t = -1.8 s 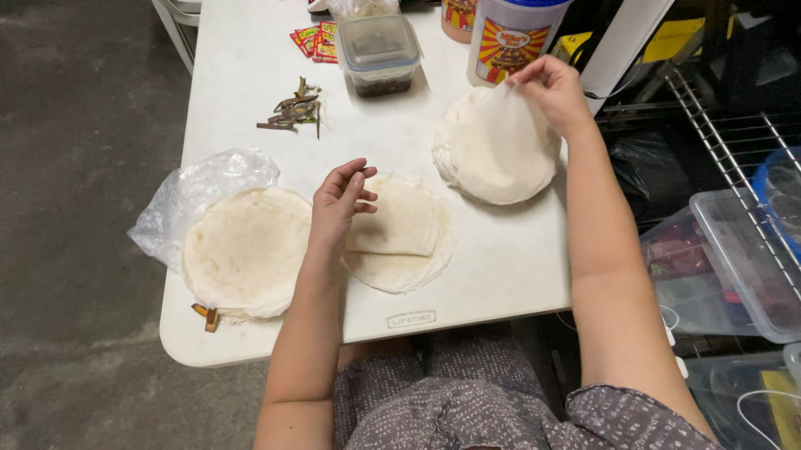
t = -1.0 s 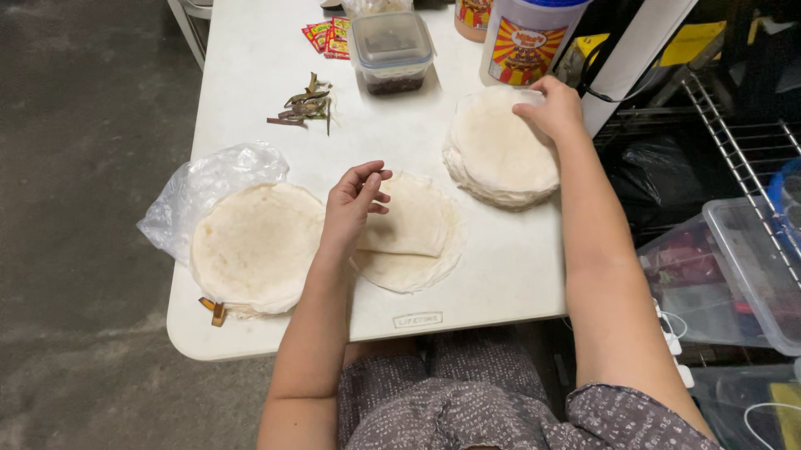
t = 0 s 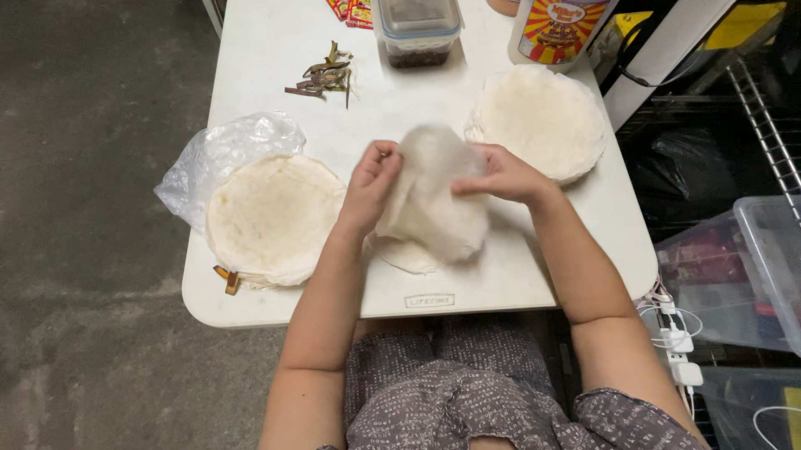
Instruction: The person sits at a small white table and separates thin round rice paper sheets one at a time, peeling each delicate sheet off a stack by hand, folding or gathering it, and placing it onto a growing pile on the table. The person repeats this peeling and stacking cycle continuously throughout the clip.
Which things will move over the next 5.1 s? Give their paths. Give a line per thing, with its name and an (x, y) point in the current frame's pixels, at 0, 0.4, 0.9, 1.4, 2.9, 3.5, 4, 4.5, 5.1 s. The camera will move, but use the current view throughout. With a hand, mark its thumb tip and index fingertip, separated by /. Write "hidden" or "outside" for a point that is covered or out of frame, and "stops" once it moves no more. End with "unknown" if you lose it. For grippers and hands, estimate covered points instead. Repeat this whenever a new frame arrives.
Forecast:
thin round rice paper sheet: (436, 194) (441, 205) (429, 203) (430, 202) (424, 208) (425, 209) (417, 204) stops
left hand: (401, 156)/(403, 150) (438, 178)/(435, 165) (417, 163)/(417, 165) (419, 167)/(423, 173) (444, 200)/(437, 192) (440, 202)/(432, 201) (424, 184)/(426, 185) (423, 182)/(422, 183) (427, 181)/(421, 176)
right hand: (459, 190)/(447, 158) (447, 175)/(446, 163) (431, 183)/(432, 169) (436, 183)/(439, 170) (450, 160)/(458, 156) (448, 157)/(458, 155) (430, 178)/(439, 171) stops

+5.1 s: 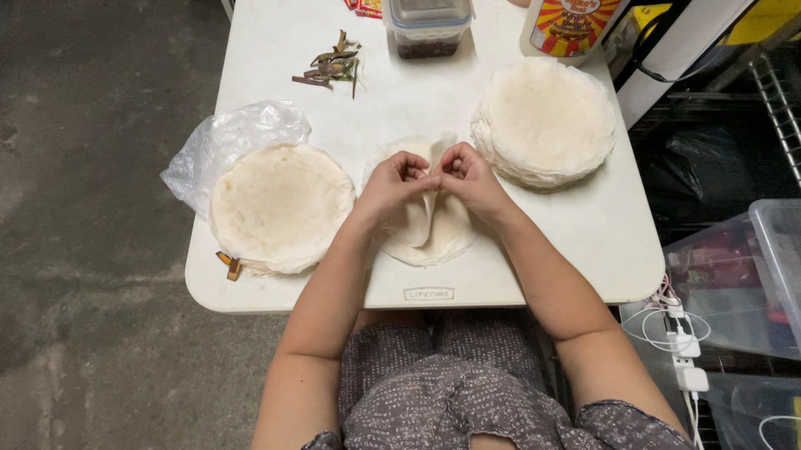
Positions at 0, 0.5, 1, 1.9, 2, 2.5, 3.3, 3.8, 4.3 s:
thin round rice paper sheet: (422, 199) (418, 195) (424, 196) (536, 148) (508, 153) (441, 190) (425, 191) (425, 187) (426, 193)
left hand: (433, 175)/(427, 170) (419, 171)/(412, 168) (428, 175)/(419, 155) (410, 142)/(431, 141) (412, 144)/(435, 149) (416, 177)/(411, 171) (409, 164)/(409, 153) (395, 162)/(390, 143) (417, 164)/(411, 161)
right hand: (436, 174)/(445, 163) (436, 172)/(439, 167) (433, 172)/(439, 180) (542, 119)/(543, 122) (499, 130)/(501, 132) (415, 179)/(416, 176) (423, 169)/(433, 160) (433, 163)/(441, 165) (425, 168)/(442, 171)

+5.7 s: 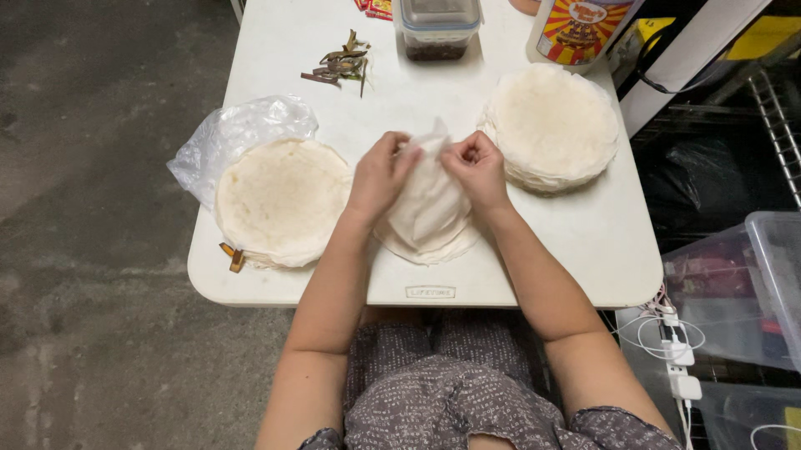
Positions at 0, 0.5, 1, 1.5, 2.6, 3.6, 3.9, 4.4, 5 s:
thin round rice paper sheet: (425, 191) (429, 201) (427, 185) (428, 185) (459, 148) (442, 198) (457, 202) (453, 202) (440, 206)
left hand: (418, 152)/(405, 144) (428, 157)/(422, 157) (408, 143)/(404, 139) (407, 147)/(399, 147) (421, 137)/(434, 140) (457, 183)/(440, 187) (463, 185)/(450, 173) (455, 180)/(441, 168) (437, 165)/(433, 155)
right hand: (443, 153)/(457, 153) (429, 168)/(444, 168) (440, 163)/(450, 163) (433, 167)/(445, 156) (498, 132)/(490, 123) (461, 163)/(463, 153) (475, 157)/(480, 163) (472, 148)/(473, 170) (442, 187)/(470, 189)

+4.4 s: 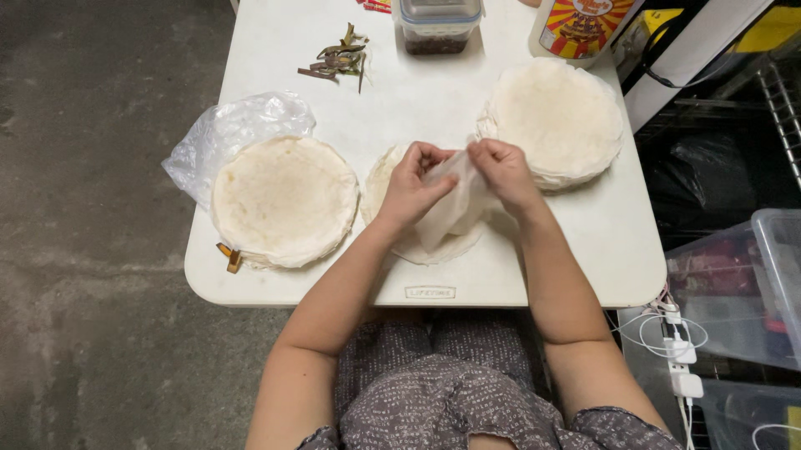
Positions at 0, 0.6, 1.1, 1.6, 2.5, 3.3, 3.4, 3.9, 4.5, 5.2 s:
thin round rice paper sheet: (453, 200) (441, 204) (435, 202) (438, 203) (432, 199) (435, 201) (434, 201) (434, 171) (421, 178) (427, 182)
left hand: (456, 177)/(441, 165) (437, 163)/(433, 151) (422, 146)/(414, 155) (451, 174)/(442, 159) (432, 162)/(433, 129) (426, 161)/(419, 157) (418, 152)/(412, 149) (390, 137)/(386, 139) (381, 62)/(382, 88) (441, 144)/(420, 124)
right hand: (472, 144)/(474, 166) (442, 185)/(471, 186) (442, 185)/(459, 180) (457, 164)/(469, 164) (438, 164)/(442, 149) (435, 163)/(445, 171) (440, 160)/(448, 167) (472, 134)/(476, 145) (446, 167)/(453, 158) (448, 158)/(450, 149)

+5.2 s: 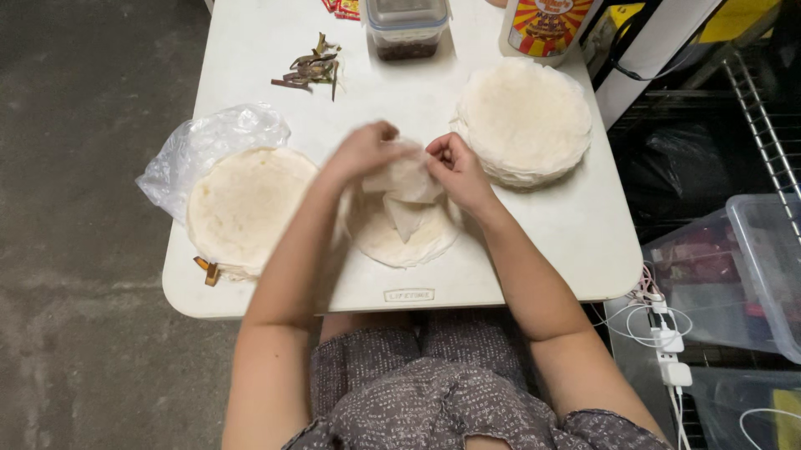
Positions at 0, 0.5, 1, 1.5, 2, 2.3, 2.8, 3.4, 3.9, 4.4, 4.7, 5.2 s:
thin round rice paper sheet: (408, 185) (414, 191) (418, 194) (421, 198) (417, 199) (414, 195) (448, 184) (431, 211) (424, 208) stops
left hand: (419, 146)/(398, 128) (411, 165)/(403, 153) (412, 160)/(413, 139) (421, 171)/(420, 152) (413, 165)/(414, 151) (400, 158)/(408, 140) (437, 177)/(444, 152) (414, 164)/(408, 161) (399, 163)/(393, 160) (404, 158)/(394, 158) (410, 157)/(401, 155) (400, 148)/(394, 154)
right hand: (427, 160)/(429, 151) (416, 186)/(433, 142) (429, 156)/(432, 158) (436, 157)/(436, 153) (427, 162)/(434, 164) (428, 160)/(434, 163) (476, 139)/(476, 144) (418, 172)/(428, 167) (428, 170)/(436, 170) (419, 187)/(432, 185) (419, 181)/(430, 172) (418, 181)/(429, 183)

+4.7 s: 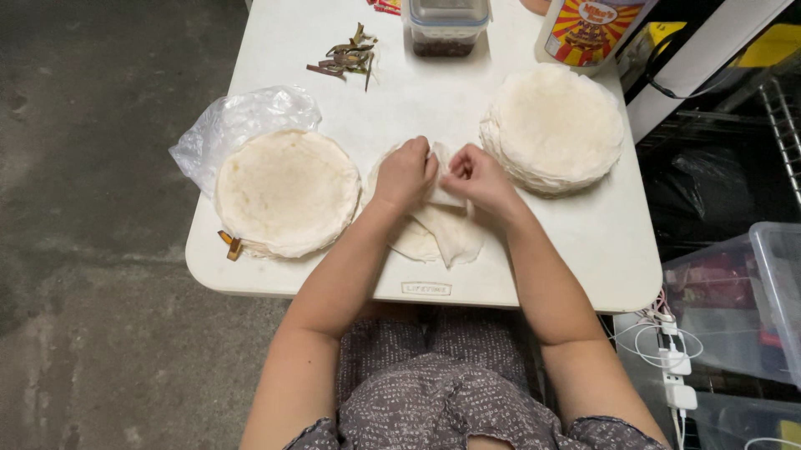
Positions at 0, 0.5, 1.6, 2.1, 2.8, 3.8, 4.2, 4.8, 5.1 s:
thin round rice paper sheet: (444, 207) (443, 205) (444, 187) (440, 175) (445, 188) (440, 180) (466, 177) (448, 168) (440, 158)
left hand: (433, 155)/(424, 152) (424, 145)/(417, 150) (431, 143)/(424, 145) (409, 123)/(407, 135) (441, 147)/(433, 150) (426, 132)/(429, 137) (451, 198)/(470, 131) (433, 157)/(424, 149) (420, 132)/(406, 154)
right hand: (441, 179)/(452, 171) (440, 180)/(449, 182) (453, 156)/(463, 154) (466, 140)/(466, 152) (454, 159)/(468, 145) (454, 183)/(467, 156) (465, 167)/(462, 159) (493, 125)/(488, 126) (473, 140)/(474, 145)

